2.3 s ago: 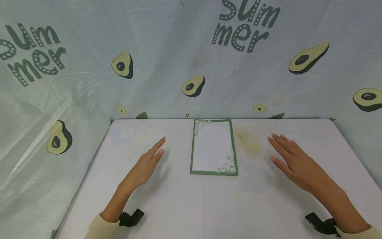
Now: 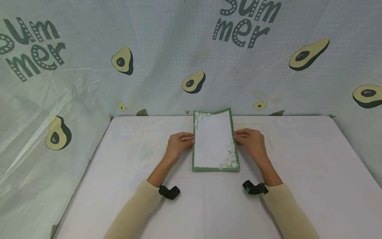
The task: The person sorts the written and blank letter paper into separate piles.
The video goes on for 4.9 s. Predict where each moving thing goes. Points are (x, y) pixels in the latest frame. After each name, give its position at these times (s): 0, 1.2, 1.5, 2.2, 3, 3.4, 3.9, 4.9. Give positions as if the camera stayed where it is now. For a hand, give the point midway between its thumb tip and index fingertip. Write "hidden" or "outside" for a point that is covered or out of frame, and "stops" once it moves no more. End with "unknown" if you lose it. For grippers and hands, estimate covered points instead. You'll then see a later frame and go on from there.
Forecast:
green-bordered letter paper: (214, 139) (246, 135) (259, 137) (270, 138) (270, 142) stops
left hand: (192, 138) (220, 137) (232, 138) (244, 139) (246, 140) (244, 140) (221, 131) (189, 141)
right hand: (232, 134) (267, 132) (281, 136) (291, 135) (289, 138) (289, 139) (282, 135) (236, 139)

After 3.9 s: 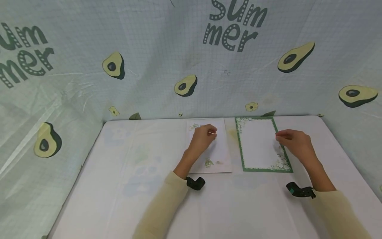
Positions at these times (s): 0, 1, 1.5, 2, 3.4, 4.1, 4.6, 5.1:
pale pink floral letter paper: (207, 145) (207, 145) (207, 145) (206, 144) (186, 139) (171, 139) (161, 144) (158, 146)
left hand: (214, 133) (183, 143) (185, 144) (184, 142) (162, 139) (148, 139) (138, 143) (135, 145)
right hand: (273, 136) (229, 141) (226, 142) (223, 139) (204, 133) (189, 135) (179, 138) (175, 141)

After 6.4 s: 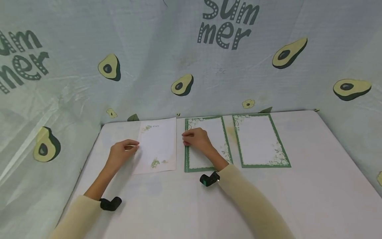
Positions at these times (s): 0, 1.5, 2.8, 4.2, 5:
left hand: (136, 145) (182, 145) (184, 144) (185, 145) (185, 140)
right hand: (180, 137) (225, 139) (223, 138) (221, 140) (222, 136)

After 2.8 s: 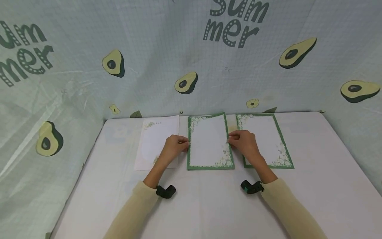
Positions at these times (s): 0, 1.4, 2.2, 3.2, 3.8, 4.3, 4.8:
green-bordered letter paper: (209, 141) (208, 141) (209, 138) (211, 132) (217, 131) (226, 131) (233, 130)
left hand: (187, 143) (188, 144) (187, 138) (188, 136) (192, 135) (201, 135) (208, 133)
right hand: (226, 138) (224, 139) (226, 135) (228, 133) (236, 133) (245, 132) (255, 132)

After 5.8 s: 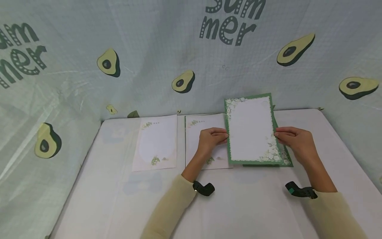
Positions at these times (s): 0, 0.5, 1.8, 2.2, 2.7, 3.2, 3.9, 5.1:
green-bordered letter paper: (251, 129) (261, 131) (262, 136) (262, 138) stops
left hand: (225, 133) (235, 134) (238, 137) (237, 136) (223, 132) (206, 133) (185, 138) (187, 139)
right hand: (274, 133) (282, 133) (283, 135) (283, 137) (284, 136) (258, 134) (229, 140) (227, 142)

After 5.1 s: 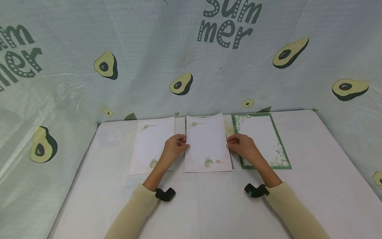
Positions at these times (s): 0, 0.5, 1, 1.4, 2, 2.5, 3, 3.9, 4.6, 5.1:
pale pink floral letter paper: (207, 143) (206, 144) (201, 140) (198, 138) (195, 137) (194, 137) (192, 136) (182, 136) (169, 137) (165, 136)
left hand: (185, 141) (186, 141) (178, 143) (174, 142) (171, 140) (170, 139) (168, 139) (157, 141) (145, 140) (141, 138)
right hand: (225, 143) (222, 141) (220, 139) (217, 137) (215, 136) (214, 136) (212, 135) (201, 137) (188, 137) (184, 136)

